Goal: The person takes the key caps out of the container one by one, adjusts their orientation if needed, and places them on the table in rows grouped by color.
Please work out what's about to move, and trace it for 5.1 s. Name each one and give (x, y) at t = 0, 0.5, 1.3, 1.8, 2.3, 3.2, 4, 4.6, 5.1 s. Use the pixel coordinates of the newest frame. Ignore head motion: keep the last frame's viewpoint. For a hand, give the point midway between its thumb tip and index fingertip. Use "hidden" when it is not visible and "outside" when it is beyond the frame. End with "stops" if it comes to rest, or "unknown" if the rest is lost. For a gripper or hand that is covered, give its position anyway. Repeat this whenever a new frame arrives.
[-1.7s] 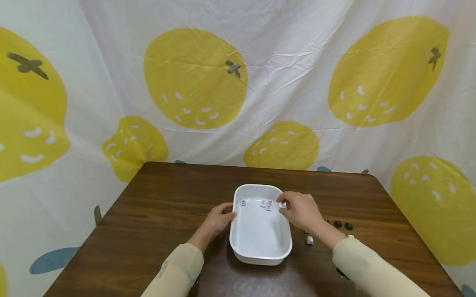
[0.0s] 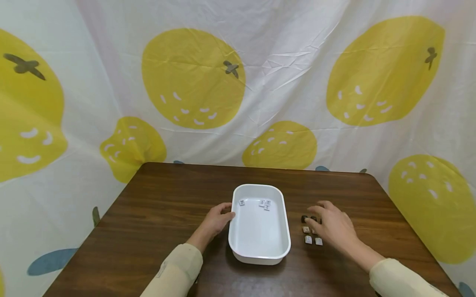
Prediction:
small white keycap: (266, 208) (266, 208) hidden hidden (264, 210) (331, 235) (330, 244) stops
right hand: (304, 212) (269, 204) (268, 202) (268, 205) (266, 207) (326, 229) (328, 240) (294, 204) (266, 199)

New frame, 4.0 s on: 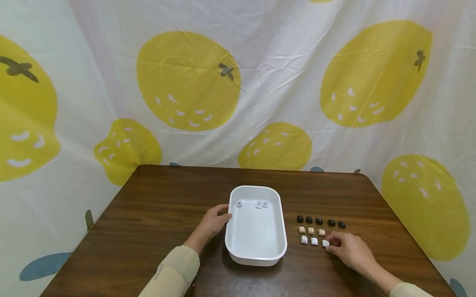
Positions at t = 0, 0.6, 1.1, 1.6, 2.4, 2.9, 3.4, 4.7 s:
wide white keycap: (258, 205) (258, 205) hidden hidden (262, 200) (324, 222) (336, 246) hidden
right hand: (323, 240) (289, 204) (262, 200) (261, 200) (263, 197) (319, 219) (332, 240) (263, 201)

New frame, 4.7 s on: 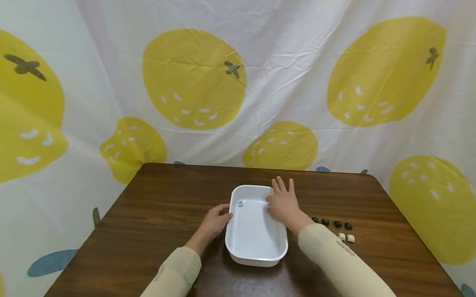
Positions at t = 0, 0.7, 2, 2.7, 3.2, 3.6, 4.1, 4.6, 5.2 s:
small white keycap: hidden hidden (290, 206) (253, 229) (278, 211) (354, 233) (357, 250) stops
right hand: (268, 201) (268, 199) (286, 203) (254, 225) (275, 209) (347, 228) (352, 244) (338, 220) (246, 204)

